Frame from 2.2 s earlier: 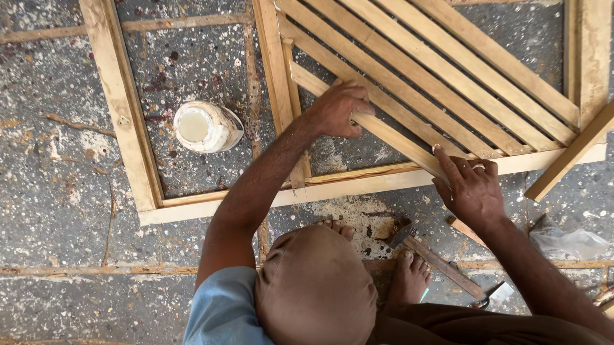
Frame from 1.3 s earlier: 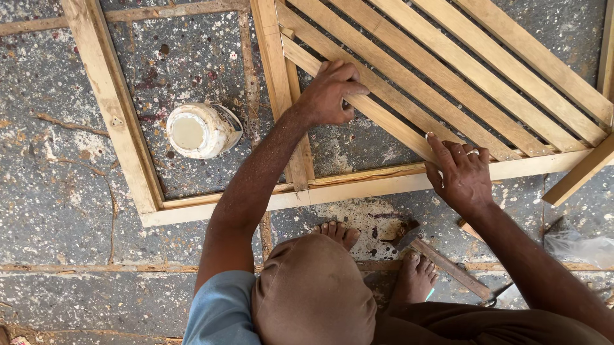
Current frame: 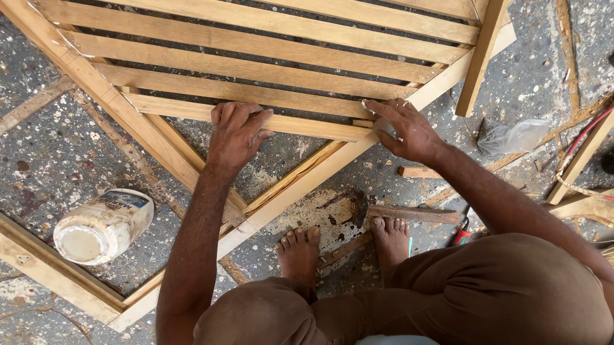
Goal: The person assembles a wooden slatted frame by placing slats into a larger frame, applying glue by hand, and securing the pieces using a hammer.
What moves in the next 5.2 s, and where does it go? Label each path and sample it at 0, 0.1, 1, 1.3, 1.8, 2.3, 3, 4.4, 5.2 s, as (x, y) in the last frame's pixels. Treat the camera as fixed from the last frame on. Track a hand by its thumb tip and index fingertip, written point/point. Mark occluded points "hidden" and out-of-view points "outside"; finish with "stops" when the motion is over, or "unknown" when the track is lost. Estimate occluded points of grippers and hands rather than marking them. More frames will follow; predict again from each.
light wooden slat with angled ends: (248, 117) (247, 117) (244, 113) (244, 112) (243, 110) (244, 108) (253, 104) (239, 106) (238, 107)
left hand: (271, 138)/(270, 114) (271, 137)/(270, 113) (267, 133)/(267, 109) (268, 130)/(267, 107) (269, 128)/(267, 105) (271, 123)/(269, 105) (275, 119)/(275, 101) (274, 122)/(271, 100) (273, 124)/(270, 102)
right hand: (377, 131)/(366, 100) (374, 132)/(364, 103) (375, 120)/(367, 101) (373, 122)/(370, 109) (375, 125)/(369, 105) (375, 122)/(370, 99) (379, 117)/(377, 96) (390, 145)/(363, 116) (385, 153)/(363, 126)

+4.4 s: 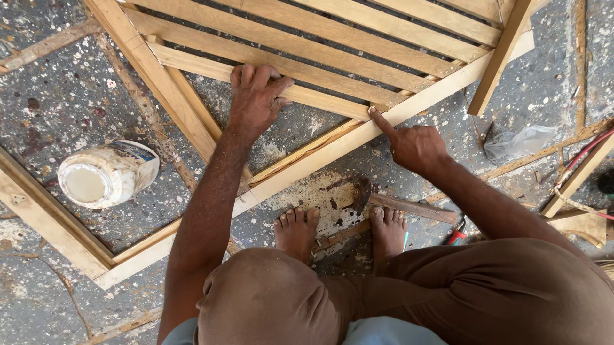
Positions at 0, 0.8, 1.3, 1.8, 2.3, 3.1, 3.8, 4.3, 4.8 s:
light wooden slat with angled ends: (261, 82) (259, 84) (262, 83) (261, 84) (267, 81) (283, 57) (283, 63) (284, 69) (276, 67)
left hand: (292, 103)/(292, 81) (290, 105)/(291, 83) (287, 104)/(290, 86) (291, 105)/(291, 85) (292, 101)/(293, 81) (291, 80)/(290, 80) (287, 79)/(287, 76) (291, 86)/(286, 73) (289, 86)/(285, 72)
right hand: (399, 140)/(376, 110) (393, 147)/(374, 119) (403, 140)/(389, 113) (384, 144)/(372, 121) (401, 143)/(390, 116) (195, 69)/(160, 30) (192, 78)/(159, 31) (194, 58)/(167, 29) (176, 72)/(137, 24)

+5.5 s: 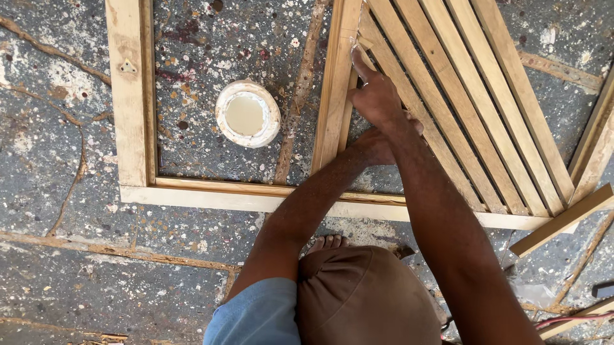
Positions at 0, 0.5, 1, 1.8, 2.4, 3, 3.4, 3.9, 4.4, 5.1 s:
light wooden slat with angled ends: (420, 136) (423, 135) (398, 132) (398, 142) (398, 142) (398, 142) (398, 142) (404, 142) (402, 141) (390, 139)
large wooden slatted frame: (401, 84) (401, 84) (401, 84) (401, 84) (391, 105) (393, 106) (397, 106) (391, 108) stops
small reddish wood block: (452, 271) (452, 271) (452, 271) (452, 271) (428, 244) (434, 233) (436, 236) (445, 239) (448, 242) (440, 242)
left hand: (421, 155)/(414, 144) (417, 152)/(413, 139) (403, 162)/(418, 149) (362, 228)/(376, 191) (358, 219)/(371, 193) (356, 219)/(369, 194) (373, 216)/(372, 188) (396, 128)/(388, 135) (392, 128)/(388, 133) (385, 128)/(378, 132)
right hand: (356, 97)/(358, 54) (351, 91)/(348, 57) (510, 198)/(509, 166) (490, 253)/(502, 243) (423, 249)/(435, 239) (421, 234)/(439, 227) (422, 237)/(441, 232) (426, 243)/(454, 236) (426, 246)/(454, 239) (423, 245)/(444, 239)

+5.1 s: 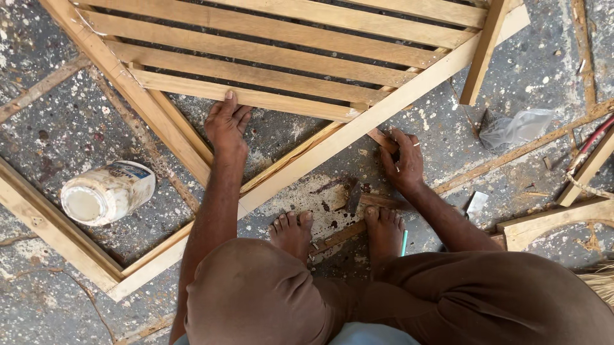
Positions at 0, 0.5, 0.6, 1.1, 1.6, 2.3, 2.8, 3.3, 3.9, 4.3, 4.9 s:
clear plastic bag of nails: (515, 128) (515, 128) (515, 128) (502, 131) (511, 141) (507, 154) (494, 142) (489, 138) (503, 138) (538, 113) (541, 107)
left hand: (230, 92)/(234, 98) (228, 96)/(226, 102) (224, 101)/(226, 103) (338, 139)/(338, 131) (499, 149)/(488, 151) (477, 146)/(476, 136) (476, 146)/(473, 140) (469, 145)/(466, 141) (503, 131)/(506, 126) (440, 148)/(442, 143) (421, 146)/(420, 143)
right hand: (383, 151)/(394, 131) (380, 151)/(389, 134) (385, 155)/(392, 138) (517, 128)/(557, 114) (511, 153)/(551, 140) (506, 159)/(544, 146) (507, 162)/(545, 148) (509, 156)/(548, 144) (531, 139)/(576, 128) (583, 107)/(596, 106) (438, 213)/(435, 197)

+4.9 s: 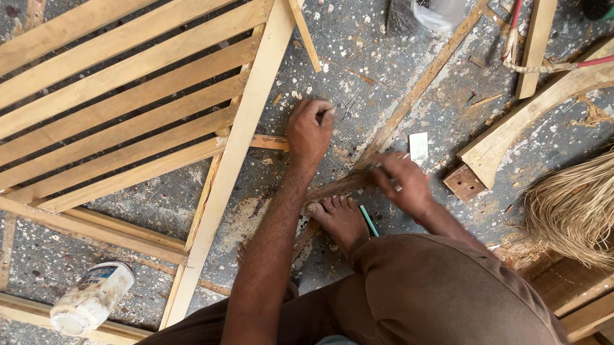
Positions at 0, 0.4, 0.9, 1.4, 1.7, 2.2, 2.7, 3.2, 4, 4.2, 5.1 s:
hammer with wooden handle: (341, 186) (346, 185) (352, 182) (336, 185) (336, 188) (336, 190) (334, 190) (333, 190) (334, 194) (333, 195) (301, 159)
left hand: (332, 111)/(330, 109) (343, 105)/(342, 101) (320, 117)/(324, 105) (215, 144)/(209, 136) (222, 130)/(216, 130) (225, 134)/(220, 134) (216, 135)/(214, 136) (224, 134)/(220, 134) (227, 133)/(223, 133) (227, 133)/(222, 133) (231, 131)/(225, 130)
right hand: (383, 171)/(373, 156) (367, 173)/(362, 161) (391, 151)/(386, 136) (354, 192)/(346, 172) (353, 201)/(343, 177) (351, 203)/(341, 179) (353, 204)/(343, 179) (353, 204)/(343, 180) (349, 206)/(344, 182) (349, 206)/(343, 183) (328, 167)/(329, 147)

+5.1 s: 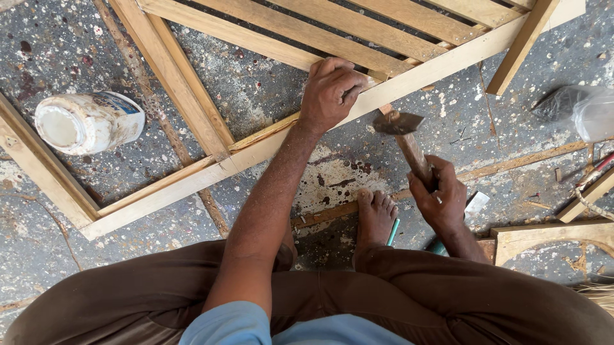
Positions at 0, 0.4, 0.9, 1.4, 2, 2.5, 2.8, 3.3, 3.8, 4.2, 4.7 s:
light wooden slat with angled ends: (254, 42) (254, 42) (254, 42) (254, 42) (254, 42) (254, 42) (254, 42) (254, 42) (262, 42) (265, 43) (269, 43)
large wooden slatted frame: (245, 17) (245, 17) (245, 17) (245, 17) (245, 17) (259, 38) (263, 44) (263, 46) (272, 34) stops
hammer with wooden handle: (411, 151) (409, 117) (399, 117) (405, 115) (393, 180) (401, 183) (401, 183) (401, 183) (398, 175) (397, 176) (408, 116)
left hand: (363, 86)/(364, 80) (361, 88)/(363, 64) (361, 87)/(363, 63) (361, 83)/(362, 63) (345, 93)/(337, 67) (332, 131)/(325, 92) (330, 129)/(325, 93) (343, 116)/(325, 92) (336, 66)/(330, 71) (335, 63)/(333, 67) (336, 62)/(334, 67)
right hand: (412, 174)/(430, 159) (412, 138)/(426, 118) (406, 137)/(409, 124) (407, 131)/(410, 122) (395, 198)/(404, 175) (396, 132)/(410, 114) (384, 123)/(390, 111) (381, 126)/(394, 105) (401, 194)/(415, 173) (401, 203)/(413, 183) (413, 136)/(432, 110)

